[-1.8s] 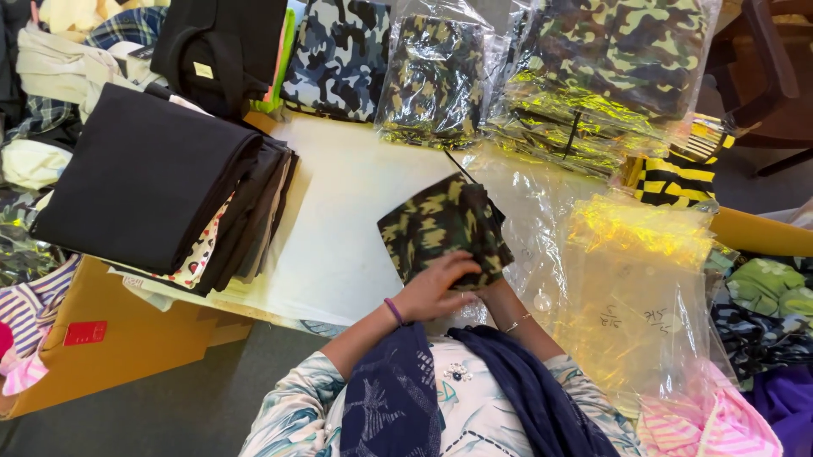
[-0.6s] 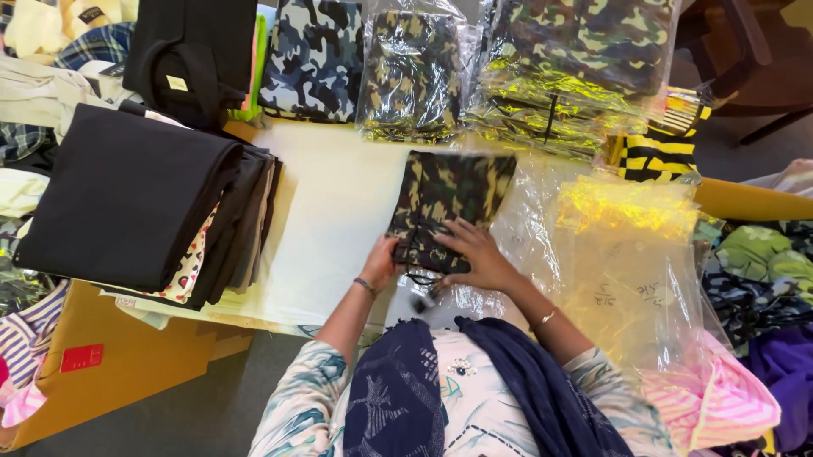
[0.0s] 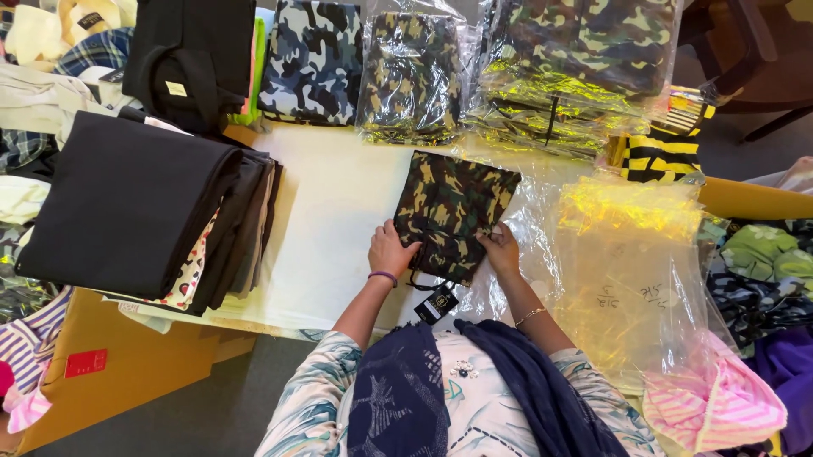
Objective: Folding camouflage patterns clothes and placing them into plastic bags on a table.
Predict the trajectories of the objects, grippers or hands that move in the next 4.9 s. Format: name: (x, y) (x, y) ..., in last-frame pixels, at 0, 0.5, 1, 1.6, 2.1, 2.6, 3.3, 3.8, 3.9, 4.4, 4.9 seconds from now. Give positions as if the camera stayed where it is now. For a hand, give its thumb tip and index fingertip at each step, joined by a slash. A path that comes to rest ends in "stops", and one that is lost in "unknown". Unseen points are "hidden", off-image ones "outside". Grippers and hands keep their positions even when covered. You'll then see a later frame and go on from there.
green camouflage shorts: (453, 213) (452, 217) (458, 215) (534, 225) (531, 240) (454, 280) (448, 243) (422, 242) (420, 245) (422, 263) (420, 265)
clear plastic bag: (514, 241) (514, 241) (514, 241) (439, 240) (349, 229) (362, 241) (420, 259) (392, 252) (399, 247) (399, 263) (395, 261)
left hand: (419, 243)/(396, 230) (409, 227)/(409, 218) (435, 244)/(428, 230) (410, 267)/(407, 264) (375, 260)/(374, 261) (412, 252)/(424, 241) (452, 275)/(468, 258) (468, 283)/(476, 276) (471, 283)/(479, 278) (464, 285)/(468, 280) (465, 289)/(470, 284)
right hand: (478, 234)/(498, 218) (466, 239)/(472, 234) (453, 232)/(457, 220) (528, 230)/(533, 218) (522, 245)/(527, 230) (476, 300)/(456, 283) (460, 256)/(457, 250) (444, 272)/(439, 257) (439, 275)/(433, 259) (429, 254)/(422, 239) (405, 272)/(396, 241)

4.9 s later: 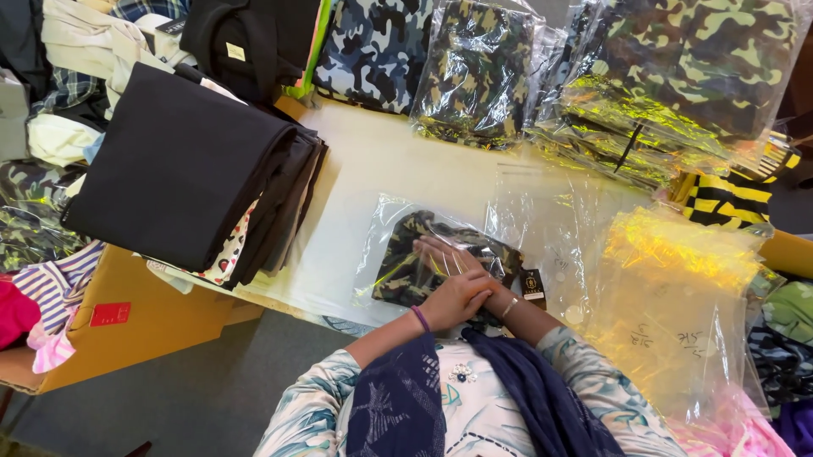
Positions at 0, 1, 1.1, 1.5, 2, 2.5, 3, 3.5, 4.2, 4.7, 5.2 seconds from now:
green camouflage shorts: (442, 260) (439, 232) (441, 231) (445, 227) (438, 221) (437, 222) (429, 226) (421, 227) (443, 268) (457, 265) (485, 83)
clear plastic bag: (434, 256) (439, 236) (441, 235) (449, 237) (447, 232) (440, 231) (434, 239) (423, 229) (443, 266) (456, 262) (485, 75)
left hand: (488, 293)/(495, 289) (402, 244)/(386, 214) (403, 247)/(387, 216) (420, 253)/(400, 213) (471, 310)/(483, 287) (472, 311)/(462, 273) (418, 317)/(430, 297) (397, 284)/(386, 263) (412, 289)/(420, 237) (427, 243)/(424, 226) (438, 61)/(435, 37)
right hand: (425, 265)/(421, 232) (407, 229)/(407, 198) (417, 247)/(413, 219) (448, 268)/(447, 238) (543, 259)/(549, 247) (523, 236)/(518, 245) (514, 273)/(497, 255) (478, 246)/(482, 246) (493, 255)/(501, 244) (501, 227)/(502, 230) (516, 252)/(523, 239)

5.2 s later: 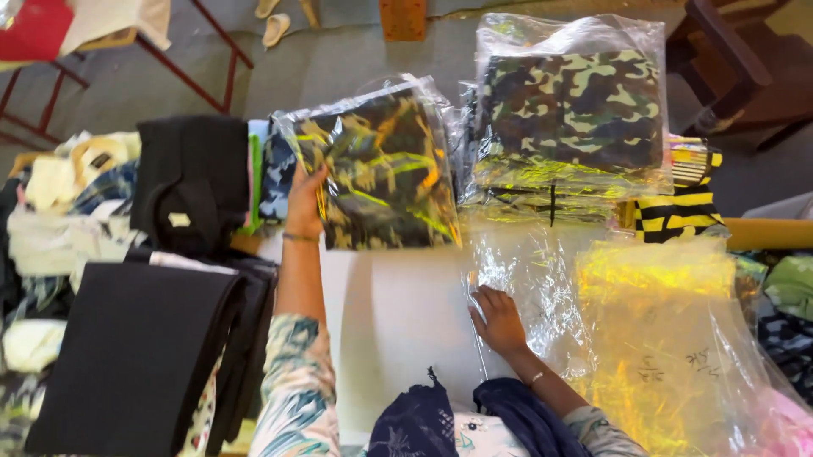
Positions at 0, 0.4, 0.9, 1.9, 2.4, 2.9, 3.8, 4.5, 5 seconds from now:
green camouflage shorts: (379, 171) (398, 164) stops
clear plastic bag: (379, 163) (398, 156) stops
blue-grey camouflage shorts: (277, 171) (277, 171) (277, 171) (307, 158) (301, 152) (301, 219) (333, 341) (322, 348) (323, 351)
brown, green and navy camouflage shorts: hidden hidden hidden hidden hidden (208, 200) (387, 329) (384, 334) (333, 355)
clear plastic bag: (673, 349) (673, 349) (673, 349) (673, 349) (673, 349) (673, 349) (669, 345) (528, 331) (525, 317)
left hand: (327, 168)/(321, 145) (365, 149)/(362, 136) (429, 180)/(420, 153) (302, 195)/(295, 207) (288, 165)/(290, 167) (278, 215)/(246, 187) (308, 372)/(263, 388) (297, 386)/(281, 373) (296, 390)/(252, 402)
right hand: (472, 309)/(474, 294) (471, 312)/(475, 297) (471, 309)/(475, 293) (472, 304)/(478, 283) (472, 304)/(477, 283) (475, 297)/(480, 277) (670, 346)/(674, 340) (531, 324)/(531, 305) (514, 332)/(492, 314)

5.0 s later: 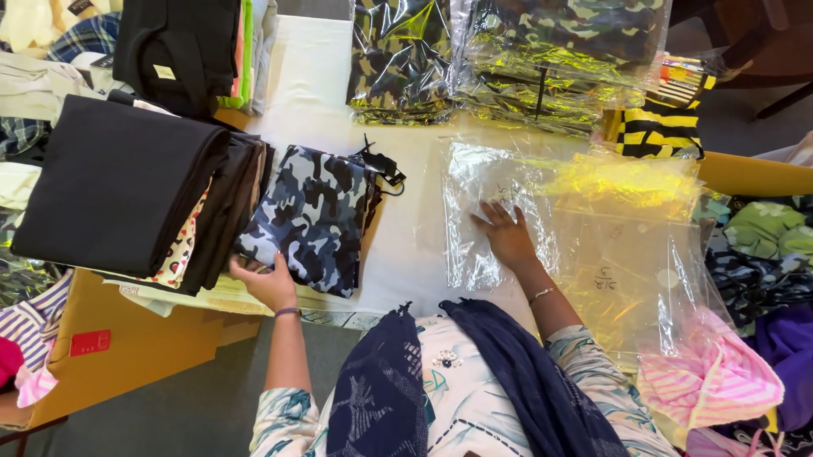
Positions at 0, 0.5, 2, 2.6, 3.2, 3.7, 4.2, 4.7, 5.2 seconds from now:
blue-grey camouflage shorts: (309, 218) (315, 219) (469, 219) (470, 219) (472, 218) (482, 221) (492, 229) (501, 232) (592, 237)
clear plastic bag: (502, 216) (505, 220) (505, 220) (505, 220) (505, 220) (505, 220) (497, 222) (477, 218) (480, 210)
left hand: (280, 252)/(238, 254) (316, 234)/(317, 230) (435, 235)/(424, 218) (437, 235)/(431, 220) (439, 234)/(436, 220) (480, 257)/(485, 251) (444, 213)/(440, 211) (419, 201)/(422, 195) (513, 274)/(517, 231)
right hand: (490, 233)/(472, 215) (437, 256)/(444, 205) (478, 240)/(484, 215) (480, 237)/(483, 220) (480, 233)/(484, 220) (479, 236)/(488, 230) (483, 236)/(493, 239) (493, 242)/(499, 243) (587, 238)/(585, 234)

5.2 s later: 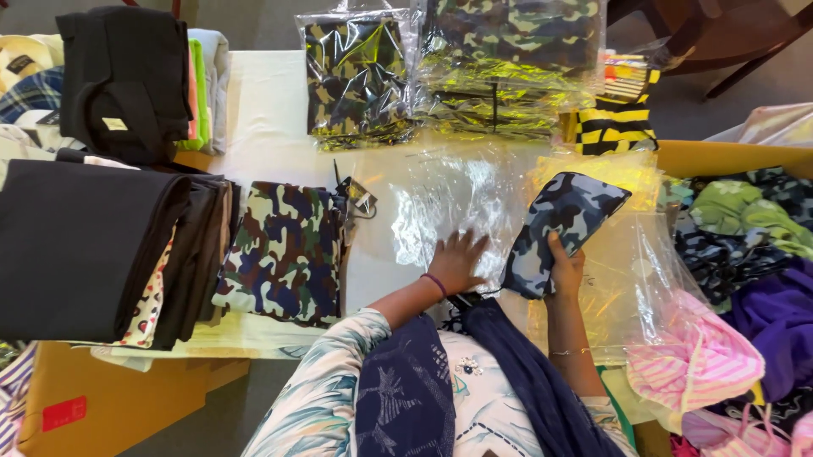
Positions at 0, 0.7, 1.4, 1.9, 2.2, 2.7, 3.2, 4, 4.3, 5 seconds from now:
blue-grey camouflage shorts: (559, 232) (501, 259) (500, 259) (484, 245) (439, 243) (473, 271) (452, 303) (414, 251) (412, 228) (413, 239)
clear plastic bag: (445, 218) (466, 199) (454, 209) (341, 243) (343, 246) (443, 215) (438, 196) (432, 226) (428, 219) (436, 230)
left hand: (488, 276)/(487, 233) (466, 222)/(435, 224) (445, 259)/(433, 258) (337, 247)/(278, 225) (357, 239)/(356, 239) (424, 253)/(436, 242) (435, 246)/(441, 229) (471, 290)/(480, 279) (459, 295)/(469, 283) (460, 295)/(473, 289)
right hand: (553, 234)/(551, 229) (488, 262)/(493, 263) (494, 269)/(494, 267) (478, 255)/(497, 259) (470, 263)/(470, 243) (495, 297)/(500, 277) (479, 323)/(481, 300) (453, 267)/(455, 242) (423, 259)/(443, 233) (409, 253)/(428, 211)

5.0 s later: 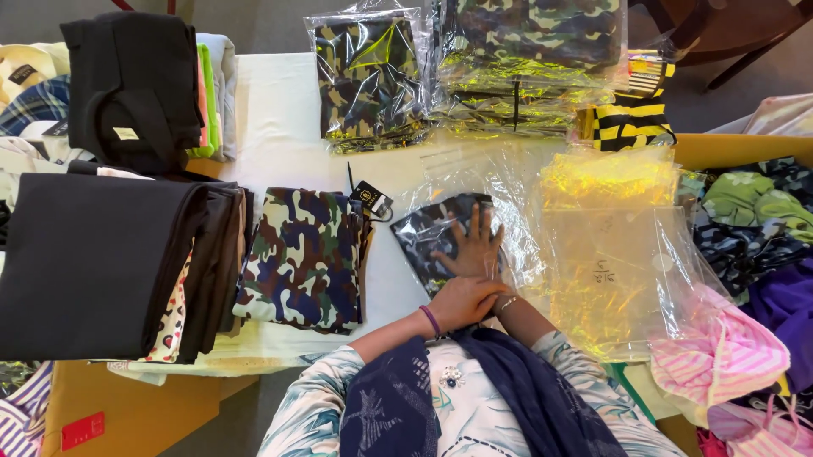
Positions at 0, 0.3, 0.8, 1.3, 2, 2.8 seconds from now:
blue-grey camouflage shorts: (447, 241) (437, 224) (434, 221) (443, 219) (437, 203) (437, 203)
clear plastic bag: (464, 231) (452, 219) (450, 219) (455, 227) (449, 216) (458, 225)
left hand: (496, 297)/(508, 290) (493, 296)/(505, 289) (492, 286)/(508, 277) (424, 251)/(400, 213) (415, 283)/(431, 263) (429, 270)/(431, 252)
right hand: (433, 254)/(452, 212) (423, 225)/(442, 190) (407, 244)/(415, 205) (459, 273)/(469, 243) (525, 258)/(508, 243) (510, 238)/(514, 220)

